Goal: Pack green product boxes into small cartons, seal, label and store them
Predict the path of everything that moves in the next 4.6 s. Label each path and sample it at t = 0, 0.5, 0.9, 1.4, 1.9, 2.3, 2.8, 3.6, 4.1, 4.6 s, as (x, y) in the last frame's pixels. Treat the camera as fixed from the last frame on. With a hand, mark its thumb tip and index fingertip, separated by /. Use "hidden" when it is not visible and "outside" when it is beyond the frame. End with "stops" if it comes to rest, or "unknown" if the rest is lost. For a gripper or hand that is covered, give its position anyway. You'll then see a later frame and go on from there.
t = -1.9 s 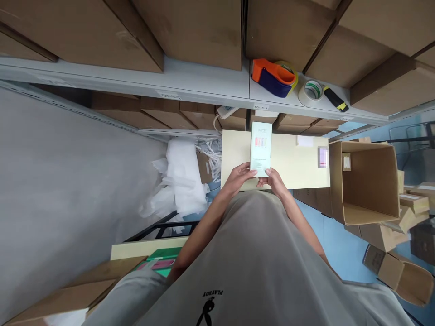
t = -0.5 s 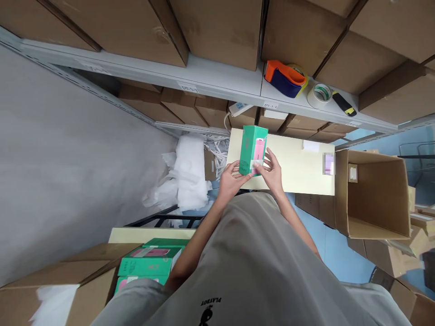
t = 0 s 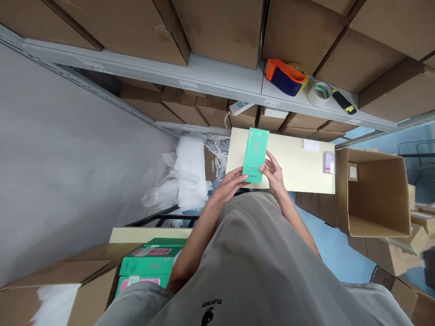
green product box: (256, 155) (252, 156) (255, 159) (253, 157) (256, 161) (255, 162) (246, 171) (262, 161) (252, 171) (258, 171)
left hand: (249, 175)/(250, 170) (254, 178)/(242, 166) (245, 178)/(247, 170) (253, 178)/(241, 166) (247, 179)/(243, 170) (242, 178)/(234, 169) (232, 154)/(241, 156) (249, 176)/(246, 169) (258, 155)/(255, 147) (256, 167)/(251, 161)
right hand: (259, 165)/(262, 150) (251, 162)/(267, 145) (258, 164)/(266, 148) (256, 158)/(272, 142) (260, 160)/(270, 145) (263, 155)/(272, 143) (248, 189)/(246, 183) (276, 147)/(276, 149) (260, 168)/(249, 180) (266, 159)/(262, 164)

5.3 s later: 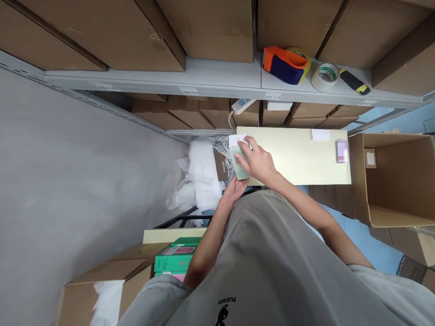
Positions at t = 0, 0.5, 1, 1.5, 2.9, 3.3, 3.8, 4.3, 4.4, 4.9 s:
green product box: (239, 157) (247, 161) (247, 146) stops
small brown carton: hidden hidden hidden hidden outside outside outside (260, 196) (272, 184) (303, 163)
left hand: (240, 171)/(242, 166) (246, 174)/(247, 170) (247, 163)/(248, 160) (233, 190)/(230, 188) outside outside outside (267, 234)/(253, 222) (275, 218)/(261, 208) (281, 167)/(274, 163)
right hand: (235, 155)/(236, 143) (243, 152)/(245, 144) (246, 141)/(248, 133) (249, 174)/(246, 167) outside outside outside (355, 177)/(345, 173) (352, 164)/(343, 159) (339, 158)/(338, 154)

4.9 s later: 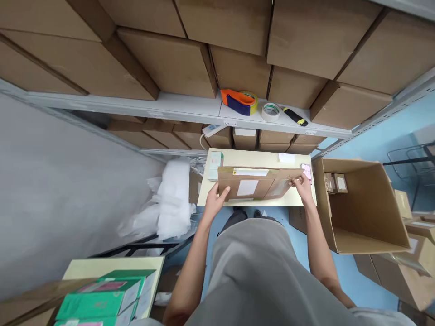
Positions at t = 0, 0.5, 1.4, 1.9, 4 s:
small brown carton: (257, 183) (258, 177) (258, 170) stops
left hand: (231, 186)/(229, 183) (231, 178)/(233, 168) (233, 168)/(233, 167) (246, 172)/(246, 168) (242, 167)/(244, 167)
right hand: (291, 179)/(293, 176) (286, 183)/(291, 172) (282, 175)/(279, 172) (270, 174)/(270, 170) (274, 166)/(269, 167)

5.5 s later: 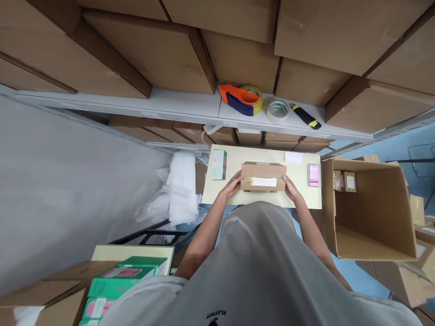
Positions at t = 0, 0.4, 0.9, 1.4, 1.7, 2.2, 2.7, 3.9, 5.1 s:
small brown carton: (263, 177) (263, 166) (263, 180) (263, 180) (260, 180) (260, 178) (258, 182) (258, 174) (258, 174)
orange and blue tape dispenser: (241, 100) (241, 100) (241, 100) (241, 100) (241, 100) (241, 100) (241, 100) (263, 173) (279, 185)
left hand: (245, 174)/(246, 170) (247, 159)/(248, 163) (249, 171)/(243, 167) (252, 174)/(252, 171) (251, 173)/(251, 170) (252, 157)/(255, 157) (246, 144)/(251, 137) (256, 186)/(256, 181) (262, 194)/(263, 190)
right hand: (283, 175)/(277, 172) (281, 161)/(278, 163) (281, 177)/(279, 179) (278, 176)/(279, 170) (277, 175)/(277, 170) (271, 160)/(269, 154) (250, 140)/(244, 133) (256, 183)/(258, 179) (279, 196)/(275, 193)

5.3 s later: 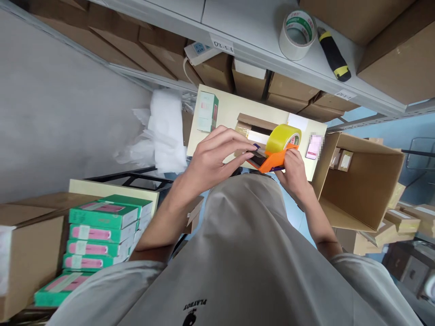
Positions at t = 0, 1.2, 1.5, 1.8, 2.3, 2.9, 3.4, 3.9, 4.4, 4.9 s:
orange and blue tape dispenser: (277, 150) (274, 152) (273, 149) (267, 154) (269, 135) (257, 134) (251, 134) (253, 135) (256, 137) (312, 149)
left hand: (252, 155)/(256, 150) (247, 161)/(249, 157) (242, 156)/(245, 155) (233, 141)/(234, 140) (236, 126)/(233, 122) (234, 130)/(230, 125) (232, 131)/(229, 127) (234, 132)/(230, 132) stops
right hand: (272, 163)/(268, 159) (276, 162)/(270, 161) (273, 162)/(268, 160) (267, 169)/(271, 167) (263, 139)/(279, 142) (247, 137)/(267, 142) (241, 136)/(258, 141) (243, 139)/(261, 141) (243, 142)/(259, 141) (302, 151)/(315, 156)

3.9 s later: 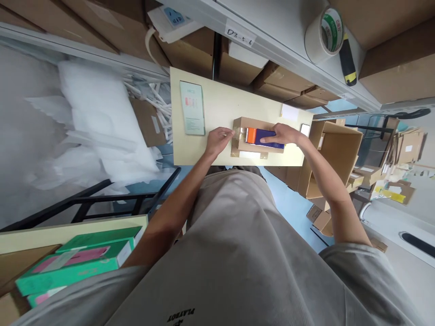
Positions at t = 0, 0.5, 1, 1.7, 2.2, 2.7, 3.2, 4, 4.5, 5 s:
small brown carton: (256, 138) (256, 138) (256, 138) (256, 138) (256, 138) (257, 139) (261, 141) (251, 133) (256, 123) (254, 129)
orange and blue tape dispenser: (265, 138) (268, 139) (313, 144) (287, 142) (280, 141) (287, 144) stops
left hand: (237, 132)/(231, 132) (244, 133)/(237, 135) (242, 133)/(236, 133) (236, 130)/(230, 131) (235, 130)/(230, 130) (243, 131)/(236, 130) (241, 130)/(236, 130) (233, 139)/(219, 124) (229, 126)/(221, 116) (229, 132)/(227, 139)
right hand: (258, 143)/(272, 142) (258, 146)/(269, 142) (307, 148)/(314, 149) (278, 144)/(281, 145) (275, 145)/(277, 141) (272, 134)/(275, 137) (277, 139)/(279, 136) (267, 143)/(272, 140) (288, 138)/(276, 136) (275, 131)/(270, 129)

